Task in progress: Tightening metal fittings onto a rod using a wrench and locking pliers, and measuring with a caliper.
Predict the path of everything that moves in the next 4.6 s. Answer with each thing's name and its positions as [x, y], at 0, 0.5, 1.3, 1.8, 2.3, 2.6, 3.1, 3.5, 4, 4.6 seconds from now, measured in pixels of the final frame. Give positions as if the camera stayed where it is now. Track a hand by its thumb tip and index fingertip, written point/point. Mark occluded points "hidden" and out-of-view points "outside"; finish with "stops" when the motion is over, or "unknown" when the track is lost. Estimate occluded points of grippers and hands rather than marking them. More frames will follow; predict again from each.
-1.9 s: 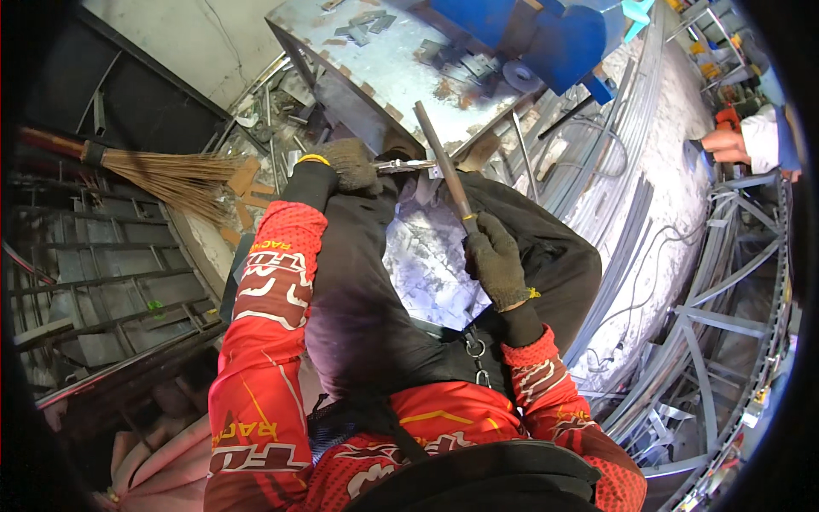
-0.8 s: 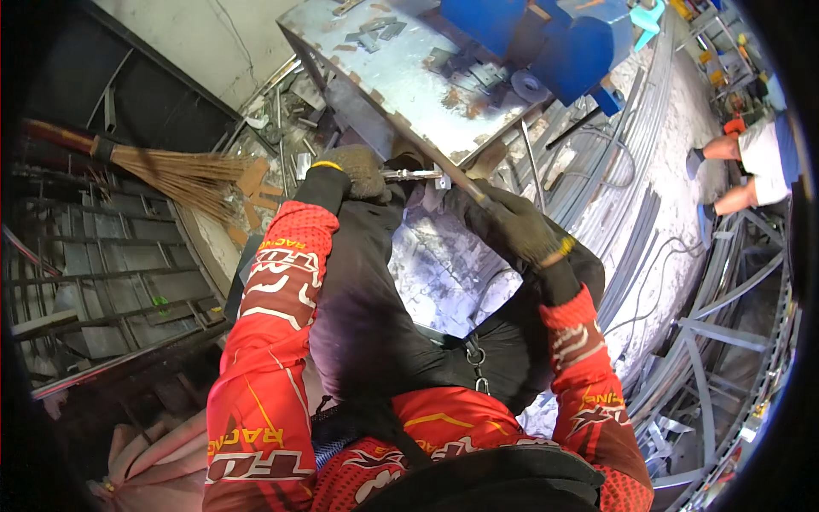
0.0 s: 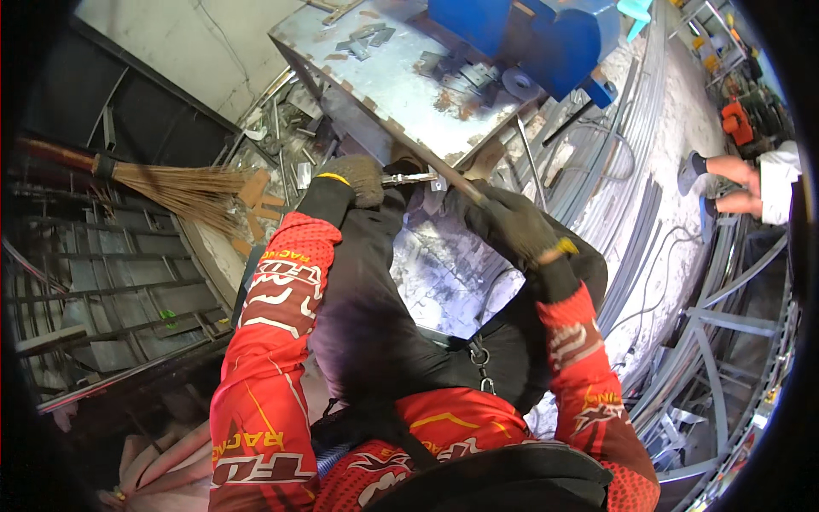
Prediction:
long metal hand file: [442, 168] [449, 174] [433, 151] [422, 137] [427, 146] [447, 179] [440, 170] [430, 131] stops
left hand: [375, 199]/[368, 189] [370, 193]/[364, 186] [373, 190]/[366, 184] [372, 185]/[365, 180] stops
right hand: [483, 193]/[478, 196] [491, 212]/[490, 216] [472, 193]/[471, 191] [462, 181]/[462, 183] [461, 191]/[460, 194] [476, 223]/[474, 227] [472, 216]/[470, 221] [452, 183]/[458, 179] stops

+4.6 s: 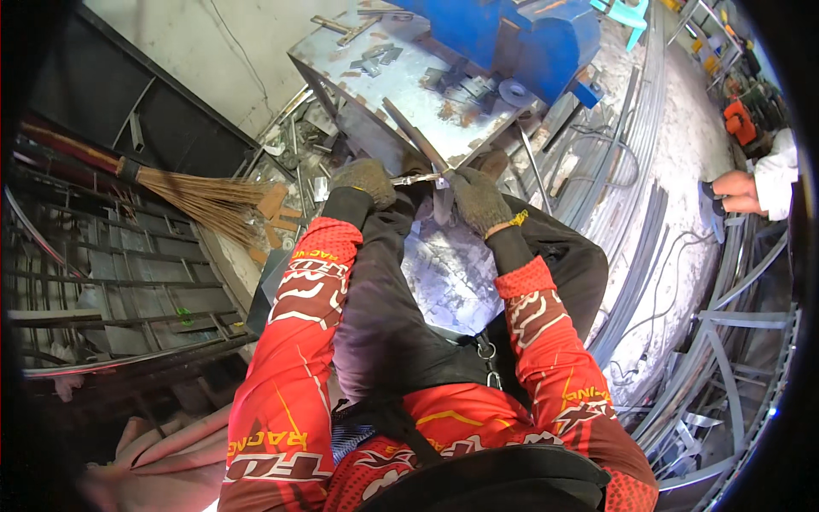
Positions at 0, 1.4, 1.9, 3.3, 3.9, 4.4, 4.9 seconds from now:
long metal hand file: [420, 141] [453, 174] [429, 161] [496, 154] [484, 146] [476, 153] [438, 141]
silver locking pliers: [404, 180] [396, 181] [397, 183] [397, 182] [377, 155] [387, 163] [398, 159]
small flat metal plate: [442, 182] [431, 174] [433, 183] [437, 177] [411, 137] [424, 153] [429, 145]
left hand: [378, 191]/[369, 186] [373, 194]/[365, 189] [374, 195]/[365, 191] [372, 192]/[372, 181] [367, 176]/[353, 151] [376, 181]/[361, 160] [377, 179]/[371, 160]
right hand: [448, 182]/[453, 183] [483, 222]/[481, 233] [462, 213]/[466, 214] [500, 210]/[493, 217] [492, 214]/[485, 211] [488, 214]/[481, 214] [455, 198]/[448, 206]

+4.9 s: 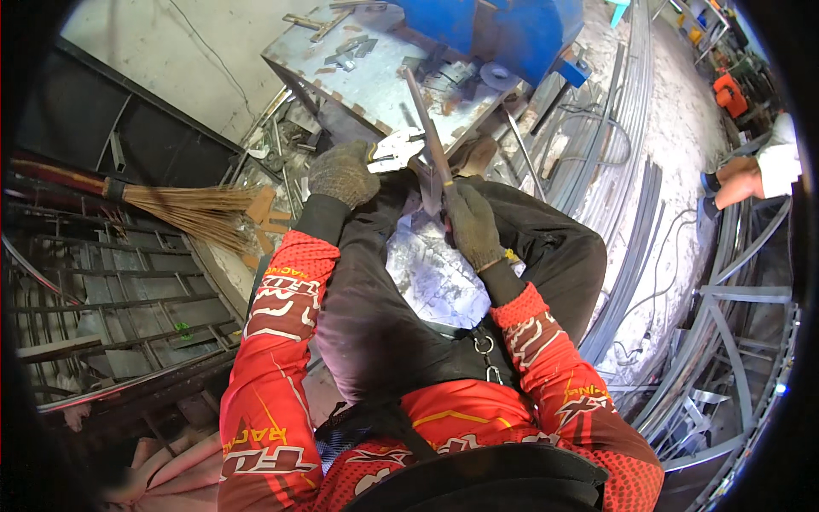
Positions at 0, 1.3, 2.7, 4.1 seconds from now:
long metal hand file: [430, 131] [454, 78] [471, 134] [437, 178]
silver locking pliers: [390, 151] [408, 151] [377, 163] [391, 183]
small flat metal plate: [421, 136] [448, 138] [411, 152] [423, 176]
left hand: [369, 173]/[362, 155] [382, 169]/[375, 154] [358, 185]/[356, 163] [374, 199]/[373, 188]
right hand: [451, 189]/[444, 198] [460, 120]/[461, 132] [486, 200]/[481, 205] [461, 234]/[456, 242]

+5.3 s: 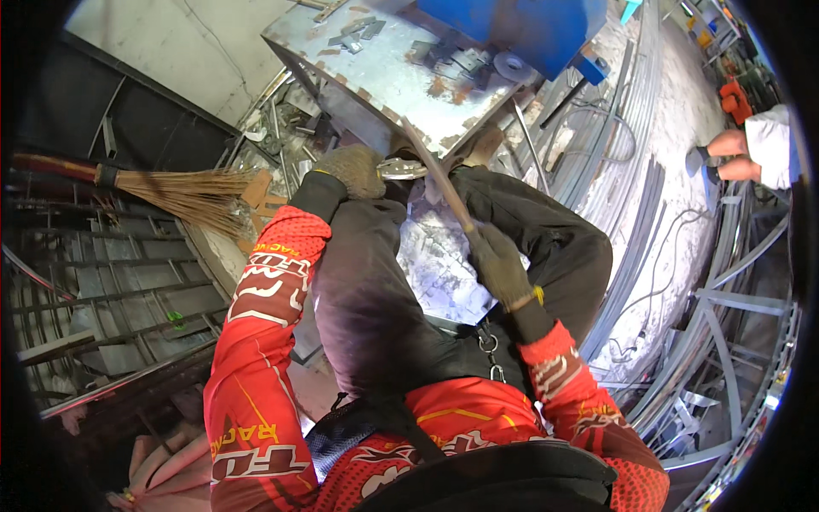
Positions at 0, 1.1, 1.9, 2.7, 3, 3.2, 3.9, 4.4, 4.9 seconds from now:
long metal hand file: [439, 177] [423, 122] [437, 127] [425, 120] [477, 218] [457, 185] [481, 213] [453, 171] [437, 127]
right hand: [469, 226]/[470, 243] [446, 174]/[449, 191] [458, 189]/[461, 201] [455, 179]/[455, 188] [493, 286]/[497, 281] [480, 241]/[480, 249] [493, 287]/[495, 284] [477, 231]/[476, 243] [463, 182]/[463, 203]

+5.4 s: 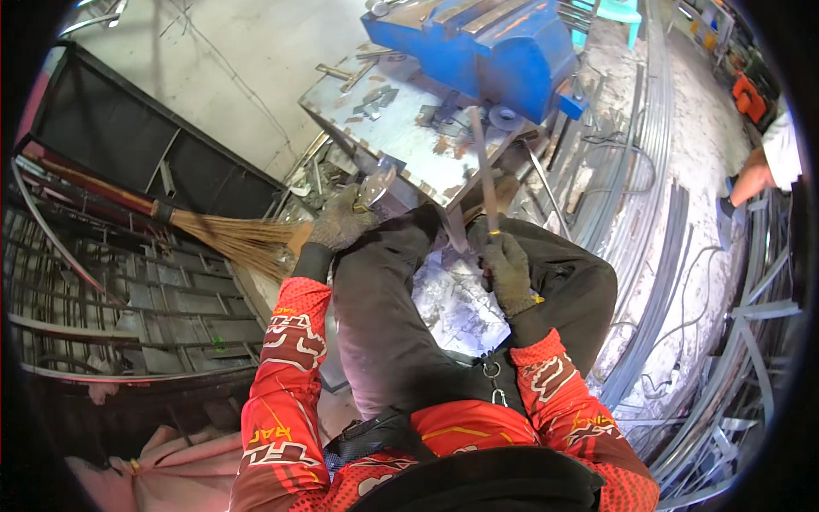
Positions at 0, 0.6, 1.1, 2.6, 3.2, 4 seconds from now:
long metal hand file: [486, 177] [463, 189] [470, 191] [449, 182] [464, 198] [461, 161]
silver locking pliers: [371, 191] [396, 197] [412, 222] [443, 248] stops
small flat metal plate: [390, 164] [420, 180] [438, 199] [445, 208] [452, 210] [454, 211]
left hand: [376, 217]/[363, 199] [389, 217]/[380, 192] [406, 249]/[400, 225] [459, 265]/[457, 259] stops
right hand: [488, 245]/[483, 247] [475, 254]/[472, 261] [477, 255]/[474, 260] [475, 252]/[475, 240] [479, 257]/[481, 251] [482, 215]/[487, 220]

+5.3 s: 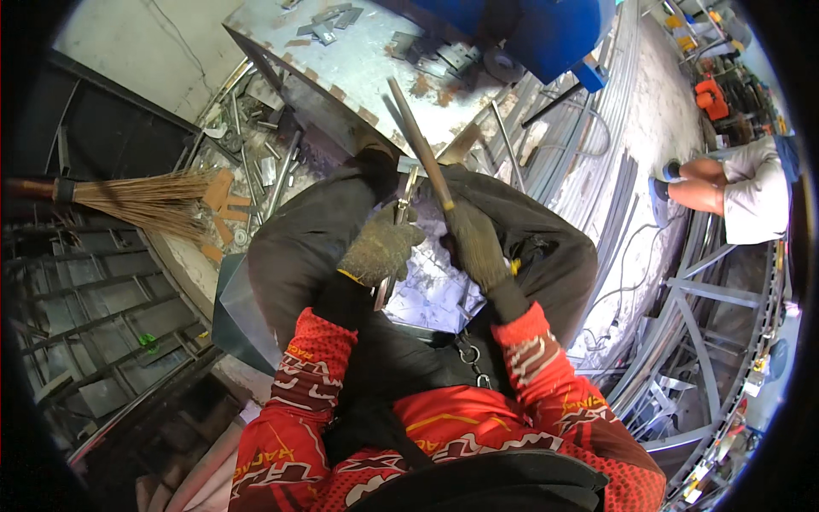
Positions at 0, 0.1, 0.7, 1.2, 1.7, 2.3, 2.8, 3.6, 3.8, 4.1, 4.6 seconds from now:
long metal hand file: [424, 148] [436, 174] [415, 134] [419, 114] [409, 120] [433, 122] [414, 141] [407, 113] [414, 141] [412, 117] [425, 145]
small flat metal plate: [411, 166] [412, 164] [404, 160] [411, 159] [408, 159] [403, 151] [405, 158] [408, 156] [401, 155] [409, 155] [410, 160]
right hand: [442, 240]/[446, 221] [452, 257]/[455, 237] [432, 220]/[440, 207] [448, 179]/[445, 193] [443, 189]/[445, 196] [452, 207]/[453, 201] [444, 198]/[449, 201] [441, 185]/[440, 176] [442, 210]/[445, 202] [447, 189]/[446, 182] [448, 210]/[451, 218]

